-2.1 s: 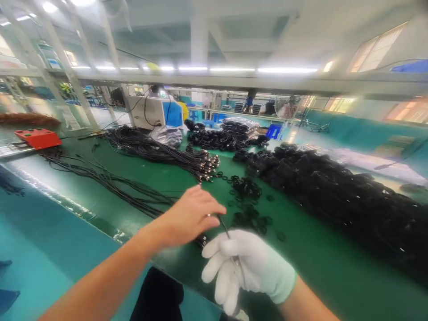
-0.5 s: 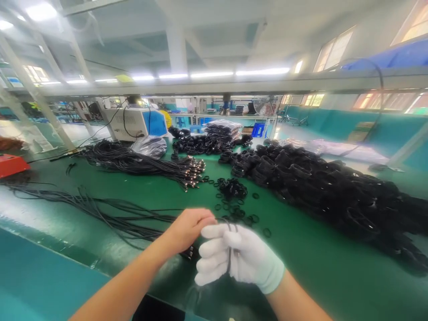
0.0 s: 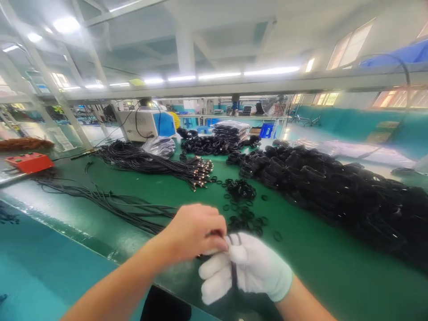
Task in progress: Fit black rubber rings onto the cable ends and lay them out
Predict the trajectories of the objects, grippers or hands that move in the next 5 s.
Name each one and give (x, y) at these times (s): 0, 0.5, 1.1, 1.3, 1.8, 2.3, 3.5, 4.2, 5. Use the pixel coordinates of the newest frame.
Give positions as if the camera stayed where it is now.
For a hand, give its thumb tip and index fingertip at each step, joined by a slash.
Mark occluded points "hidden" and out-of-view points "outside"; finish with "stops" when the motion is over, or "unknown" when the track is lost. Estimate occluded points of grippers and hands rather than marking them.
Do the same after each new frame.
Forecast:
right hand: (232, 252)/(212, 256) (245, 217)/(234, 216) (231, 254)/(219, 252) (239, 222)/(225, 215) (215, 255)/(204, 254) (227, 228)/(218, 220) (212, 252)/(207, 251) (218, 257)/(206, 259) (215, 277)/(210, 299)

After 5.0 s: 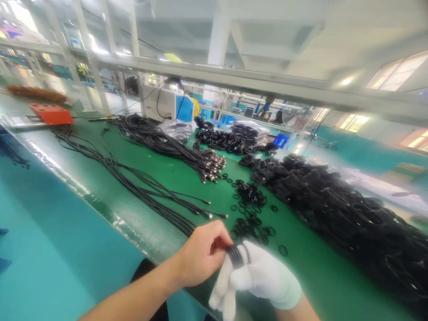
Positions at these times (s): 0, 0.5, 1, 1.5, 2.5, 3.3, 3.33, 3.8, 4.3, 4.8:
left hand: (224, 250)/(229, 248) (236, 255)/(253, 251) (234, 260)/(250, 264) (233, 243)/(249, 252) (228, 234)/(232, 232) (228, 235)/(230, 235) (228, 235)/(230, 235) (231, 238)/(233, 236) (229, 212)/(229, 213) (241, 215)/(240, 217)
right hand: (234, 278)/(225, 299) (247, 303)/outside (245, 282)/(220, 288) (231, 288)/(223, 238) (234, 246)/(223, 244) (227, 250)/(218, 245) (227, 251)/(219, 245) (229, 251)/(222, 248) (282, 220)/(275, 215) (272, 222)/(268, 216)

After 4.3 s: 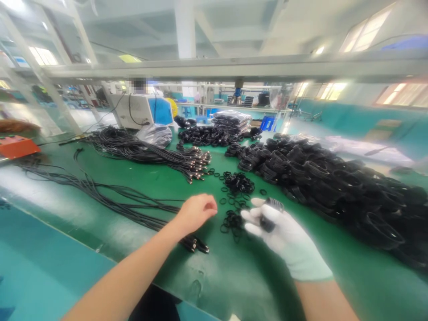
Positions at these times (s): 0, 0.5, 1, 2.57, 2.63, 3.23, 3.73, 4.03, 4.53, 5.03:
left hand: (213, 209)/(214, 210) (226, 209)/(225, 211) (225, 225)/(223, 228) (218, 234)/(221, 242) (218, 240)/(219, 249) (225, 206)/(228, 202) (216, 216)/(232, 209) (215, 220)/(229, 214) (218, 215)/(226, 211) (219, 216)/(223, 207)
right hand: (261, 206)/(256, 202) (251, 211)/(249, 205) (252, 232)/(239, 220) (226, 256)/(224, 228) (233, 269)/(227, 230) (227, 242)/(223, 217) (234, 235)/(219, 219) (219, 247)/(214, 218) (232, 225)/(217, 222) (221, 236)/(219, 220)

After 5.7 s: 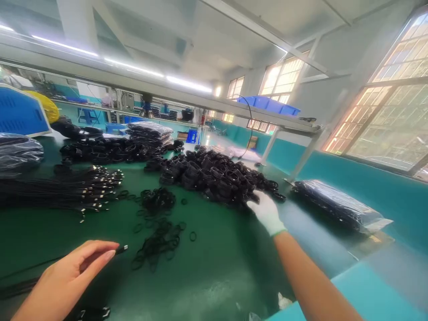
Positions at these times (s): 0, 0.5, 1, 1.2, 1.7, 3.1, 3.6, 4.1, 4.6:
left hand: (112, 250)/(115, 248) (117, 252)/(119, 250) outside outside outside (119, 257)/(130, 259) outside (113, 273)/(109, 276) (81, 306)/(84, 317)
right hand: (250, 203)/(254, 192) (266, 185)/(267, 182) (122, 280)/(132, 254) (95, 312)/(101, 285) outside (113, 303)/outside (164, 208)/(155, 216) (99, 314)/outside (150, 221)/(137, 223)

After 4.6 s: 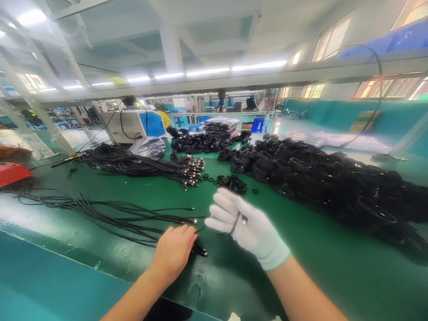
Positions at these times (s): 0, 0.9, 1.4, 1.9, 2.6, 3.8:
right hand: (236, 196)/(225, 195) (225, 223)/(214, 220) (207, 253)/(192, 254) (222, 213)/(212, 207) (198, 258)/(193, 259) (202, 258)/(189, 270)

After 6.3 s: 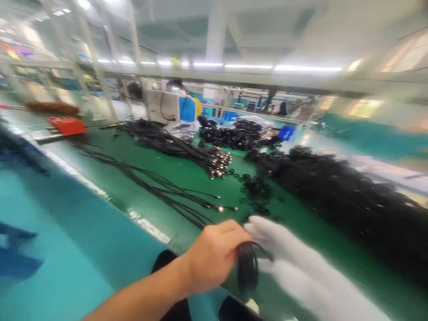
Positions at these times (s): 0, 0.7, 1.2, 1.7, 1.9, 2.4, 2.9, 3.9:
left hand: (242, 248)/(260, 250) (248, 222)/(251, 220) (243, 225)/(248, 219) (239, 224)/(246, 226) (242, 210)/(244, 208) (253, 200)/(250, 204) (256, 211)/(252, 218) (255, 242)/(264, 216)

